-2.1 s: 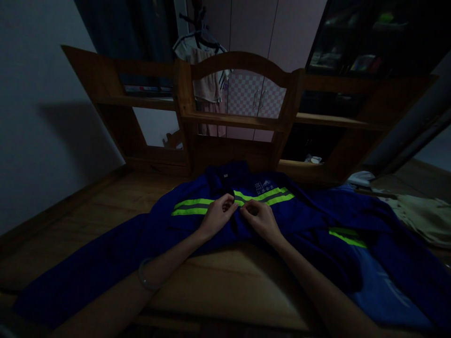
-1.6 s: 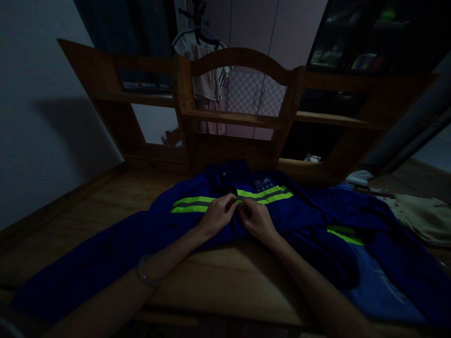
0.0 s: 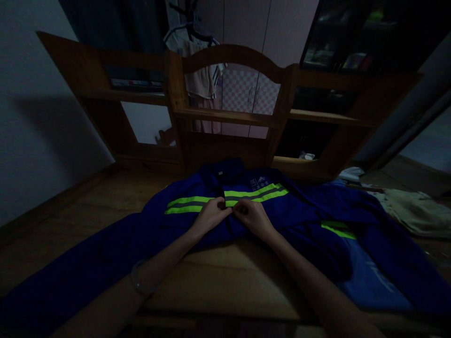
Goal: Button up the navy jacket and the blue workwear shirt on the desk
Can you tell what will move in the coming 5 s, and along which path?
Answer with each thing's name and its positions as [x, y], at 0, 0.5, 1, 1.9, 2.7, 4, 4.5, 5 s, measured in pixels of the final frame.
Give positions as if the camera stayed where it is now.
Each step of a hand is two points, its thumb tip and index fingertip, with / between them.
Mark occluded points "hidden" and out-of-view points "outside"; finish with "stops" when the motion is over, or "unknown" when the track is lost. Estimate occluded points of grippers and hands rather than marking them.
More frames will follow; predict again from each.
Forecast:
left hand: [231, 209]/[226, 211] [231, 208]/[229, 209] [229, 210]/[234, 208] [234, 198]/[236, 195] [235, 222]/[236, 207] [226, 196]/[226, 194] [235, 200]/[236, 200] [234, 204]/[233, 200]
right hand: [236, 211]/[235, 211] [236, 211]/[239, 206] [237, 212]/[239, 197] [232, 215]/[244, 215] [267, 189]/[266, 200] [240, 210]/[233, 205] [242, 206]/[246, 186] [244, 202]/[248, 198]

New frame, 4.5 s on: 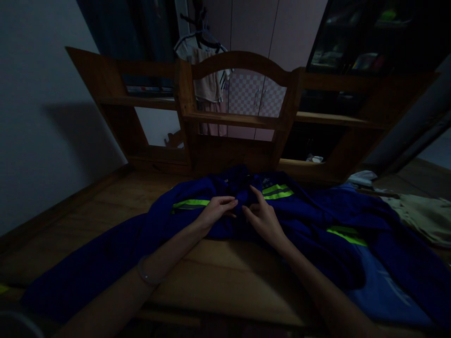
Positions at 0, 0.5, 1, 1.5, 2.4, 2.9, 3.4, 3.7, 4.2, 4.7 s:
left hand: [240, 201]/[241, 202] [239, 205]/[238, 202] [239, 209]/[237, 206] [241, 214]/[239, 215] [239, 207]/[234, 206] [238, 205]/[237, 203] [237, 206]/[238, 203] [238, 208]/[238, 204] stops
right hand: [246, 208]/[251, 188] [248, 203]/[253, 200] [245, 208]/[245, 207] [244, 210]/[246, 211] stops

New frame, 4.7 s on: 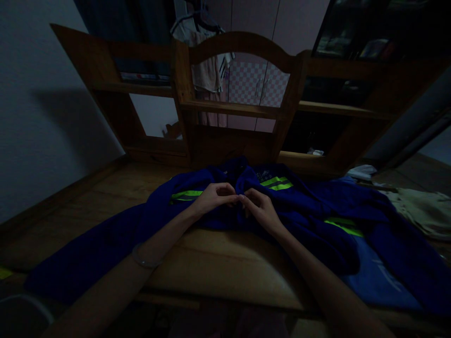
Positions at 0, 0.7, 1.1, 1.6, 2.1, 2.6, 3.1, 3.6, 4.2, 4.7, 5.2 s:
right hand: [243, 198]/[244, 202] [243, 198]/[243, 202] [246, 198]/[243, 202] [246, 198]/[242, 198] [246, 197]/[242, 198] [245, 198]/[240, 195] [247, 196]/[240, 194] [246, 196]/[241, 195] stops

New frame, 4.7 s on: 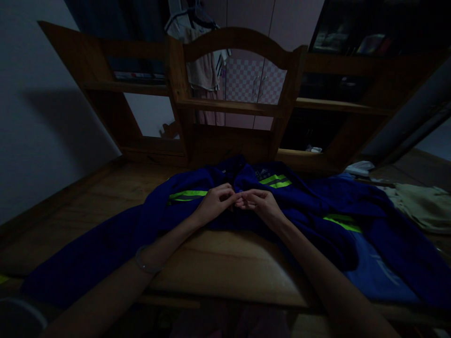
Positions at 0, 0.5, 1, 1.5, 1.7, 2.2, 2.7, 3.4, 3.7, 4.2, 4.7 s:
left hand: [240, 196]/[237, 205] [240, 196]/[236, 205] [241, 196]/[237, 205] [241, 196]/[237, 205] [241, 196]/[237, 206] [241, 199]/[237, 208] [237, 192]/[234, 190] [239, 197]/[238, 197] stops
right hand: [246, 195]/[240, 195] [246, 195]/[241, 196] [246, 196]/[241, 197] [246, 194]/[242, 196] [245, 197]/[242, 199] [245, 198]/[242, 200] [249, 189]/[249, 189] [243, 197]/[244, 196] [244, 196]/[243, 196] [244, 196]/[243, 200] [243, 196]/[242, 202]

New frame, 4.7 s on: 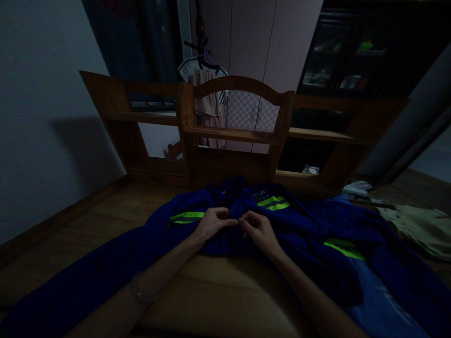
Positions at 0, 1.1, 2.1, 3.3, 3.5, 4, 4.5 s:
right hand: [242, 219]/[241, 225] [246, 215]/[244, 220] [241, 219]/[242, 218] [241, 216]/[241, 218] [241, 217]/[242, 218] [241, 218]/[238, 212] [243, 218]/[242, 218]

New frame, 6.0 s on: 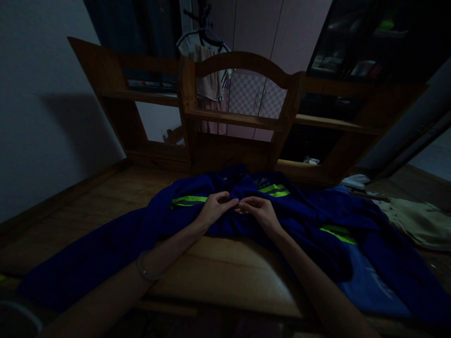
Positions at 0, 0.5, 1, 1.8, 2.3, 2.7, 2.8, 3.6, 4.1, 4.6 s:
left hand: [239, 200]/[231, 205] [237, 201]/[238, 201] [240, 203]/[235, 203] [237, 200]/[237, 200] [236, 197]/[237, 195] [235, 200]/[236, 197] [236, 200]/[236, 198] [235, 205]/[237, 203] [239, 205]/[242, 205] [237, 199]/[237, 198]

